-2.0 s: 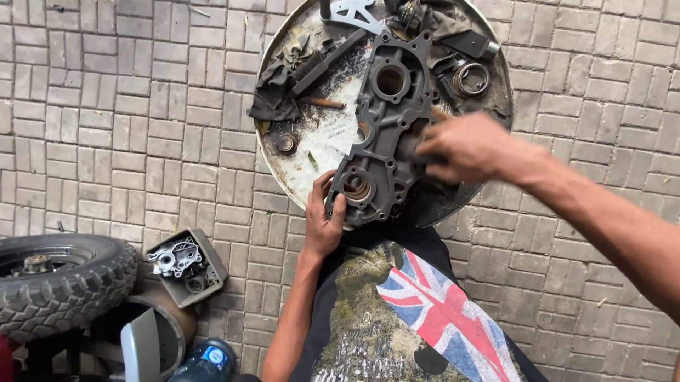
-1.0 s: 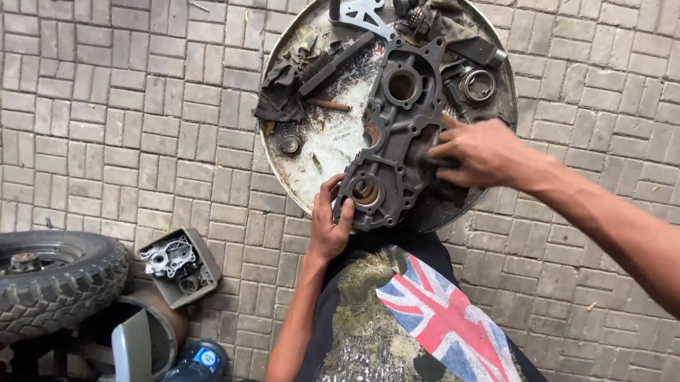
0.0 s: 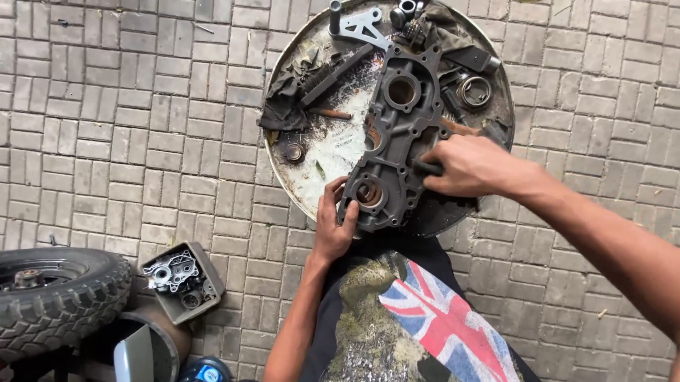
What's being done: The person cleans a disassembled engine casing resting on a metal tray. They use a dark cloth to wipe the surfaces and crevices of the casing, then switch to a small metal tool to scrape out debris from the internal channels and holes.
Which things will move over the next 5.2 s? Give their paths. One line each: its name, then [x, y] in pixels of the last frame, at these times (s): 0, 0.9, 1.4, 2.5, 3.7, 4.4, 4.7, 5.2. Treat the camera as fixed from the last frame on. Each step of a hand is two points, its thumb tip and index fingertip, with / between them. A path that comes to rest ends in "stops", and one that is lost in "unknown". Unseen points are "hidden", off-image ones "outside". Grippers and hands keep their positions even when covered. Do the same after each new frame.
dark wiping cloth: [428, 168] [426, 176] [461, 259] [469, 251] [444, 218] [435, 249] [453, 288] [476, 229]
left hand: [356, 201]/[349, 177] [355, 200]/[351, 176] [389, 230]/[400, 190] [457, 275]/[462, 267] [351, 202]/[344, 165] [443, 233]/[453, 204] [426, 255]/[426, 267] [452, 253]/[457, 240]
right hand: [427, 179]/[442, 177] [421, 186]/[437, 183] [516, 215]/[469, 214] [490, 254]/[456, 237] [434, 211]/[439, 196] [466, 224]/[439, 210] [475, 282]/[457, 280] [464, 223]/[461, 208]

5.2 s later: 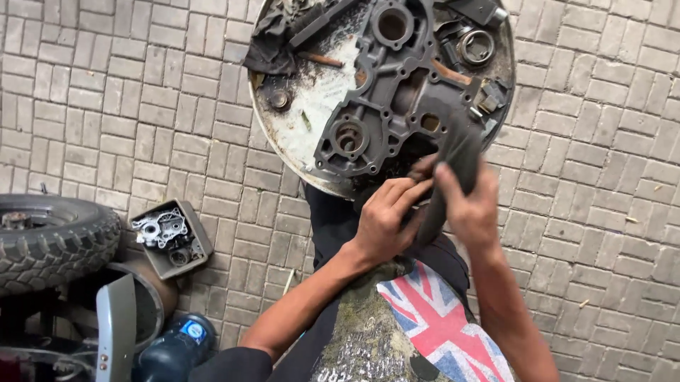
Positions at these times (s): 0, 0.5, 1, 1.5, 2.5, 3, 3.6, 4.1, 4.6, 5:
dark wiping cloth: [450, 175] [412, 152] [442, 143] [429, 119] [418, 126] [476, 70] [411, 107] [417, 109] [422, 99] [421, 101]
left hand: [425, 202]/[430, 186] [323, 160]/[328, 147] [325, 151]/[310, 112] [328, 149]/[317, 113] [327, 147]/[324, 118] [326, 146]/[322, 118] [325, 143]/[326, 121] [325, 142]/[322, 116] stops
right hand: [438, 166]/[437, 152] [417, 156]/[415, 134] [433, 115]/[426, 106] [432, 128]/[413, 112] [425, 139]/[416, 126] [455, 71]/[443, 72] [420, 116]/[423, 119] [421, 110]/[425, 115] [435, 110]/[437, 114] [432, 109]/[435, 114]

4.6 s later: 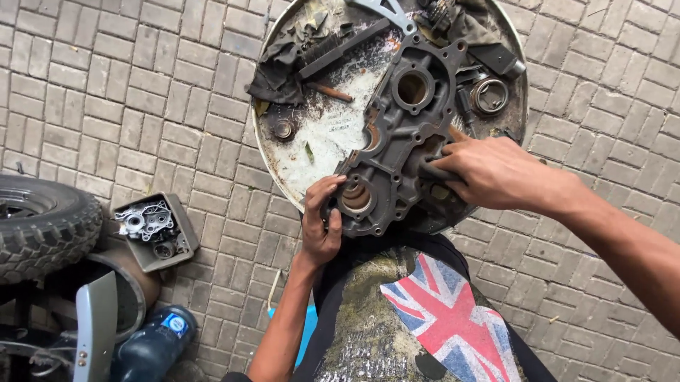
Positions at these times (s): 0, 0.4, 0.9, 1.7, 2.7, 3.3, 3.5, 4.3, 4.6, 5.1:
dark wiping cloth: [436, 173] [434, 176] [428, 183] [426, 190] [390, 209] [404, 292] [392, 270] [362, 229] stops
thin metal scraping tool: hidden hidden hidden [496, 166] [496, 166] [496, 166] [496, 166] [479, 160] [472, 167] [571, 168]
left hand: [335, 210]/[336, 187] [334, 209]/[333, 184] [334, 210]/[334, 184] [337, 210]/[336, 184] [336, 208]/[337, 184] [336, 209]/[338, 186] [337, 221]/[345, 188] [359, 221]/[355, 231] [361, 219]/[356, 228] [349, 223]/[349, 217]
right hand: [447, 188]/[449, 190] [445, 188]/[447, 190] [435, 196]/[434, 193] [425, 208]/[424, 187] [375, 201]/[376, 187] [374, 276]/[367, 265] [368, 261]/[365, 255] [472, 154]/[476, 145] [466, 163]/[472, 158] [598, 157]/[588, 144]

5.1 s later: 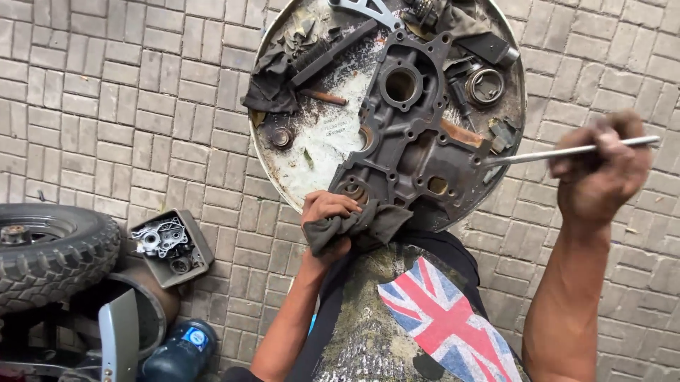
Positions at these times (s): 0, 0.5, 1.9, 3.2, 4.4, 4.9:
dark grey engine casing: [394, 144] [385, 145] [367, 148] [372, 147] [388, 151] [388, 150]
dark wiping cloth: [356, 226] [351, 227] [338, 233] [338, 230] [351, 229] [351, 229]
thin metal scraping tool: [568, 152] [435, 137] hidden [415, 175] [469, 141] [448, 151]
left hand: [346, 224]/[346, 219] [344, 227]/[348, 223] [330, 220]/[345, 220] [323, 225]/[341, 232] [349, 218]/[349, 218] [347, 216]/[349, 219]
right hand: [596, 138]/[584, 126] [411, 152]/[414, 160] [397, 168]/[402, 169] [400, 174]/[403, 177] [445, 141]/[415, 143] [429, 151]/[402, 149]

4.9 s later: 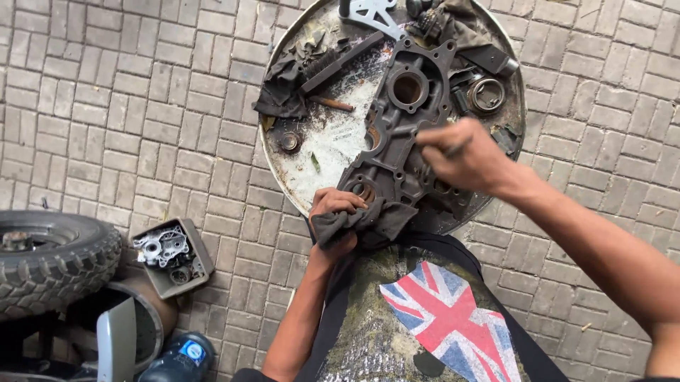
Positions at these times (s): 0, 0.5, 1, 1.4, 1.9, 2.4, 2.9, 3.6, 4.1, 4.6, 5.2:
thin metal scraping tool: [455, 150] [437, 135] [418, 124] [424, 132] [421, 165] [441, 129] [438, 148] [451, 154] [449, 142] [471, 137] [478, 127]
left hand: [357, 209]/[358, 214] [358, 204]/[358, 212] [355, 218]/[355, 218] [353, 203]/[352, 213] [359, 222]/[355, 221] [353, 206]/[357, 213] [347, 225]/[352, 222] [353, 217]/[355, 212] [362, 219]/[355, 221] [356, 218]/[353, 220] [356, 218]/[355, 220]
right hand: [437, 150]/[410, 149] [416, 155]/[402, 156] [410, 144]/[407, 158] [411, 147]/[399, 152] [402, 172]/[401, 176] [418, 156]/[412, 163] [421, 160]/[410, 169] [429, 160]/[428, 170] [419, 172]/[401, 170] [442, 145]/[424, 142] [441, 149]/[422, 146]

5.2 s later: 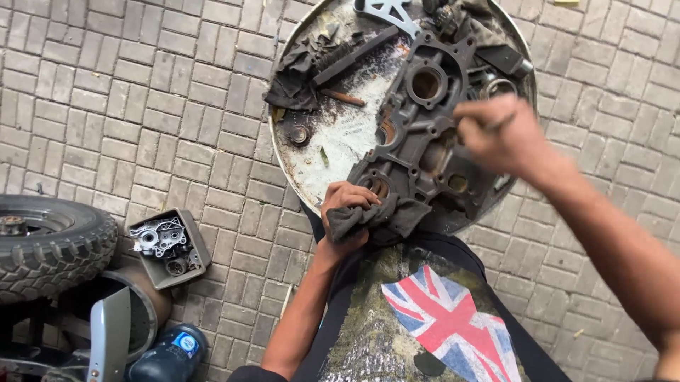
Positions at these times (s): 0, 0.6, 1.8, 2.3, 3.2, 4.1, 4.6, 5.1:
thin metal scraping tool: [497, 122] [513, 147] [445, 146] [447, 176] [480, 129] [476, 137] [482, 126] [454, 123]
left hand: [371, 210]/[369, 213] [374, 203]/[369, 210] [373, 196]/[368, 212] [371, 198]/[373, 202] [372, 195]/[369, 212] [370, 197]/[372, 208] [374, 189]/[370, 204] [375, 202]/[370, 205]
right hand: [458, 144]/[439, 140] [481, 147]/[461, 157] [429, 151]/[440, 157] [431, 170]/[424, 173] [453, 144]/[432, 144] [452, 149]/[424, 142] [450, 145]/[427, 140] [435, 151]/[426, 159]

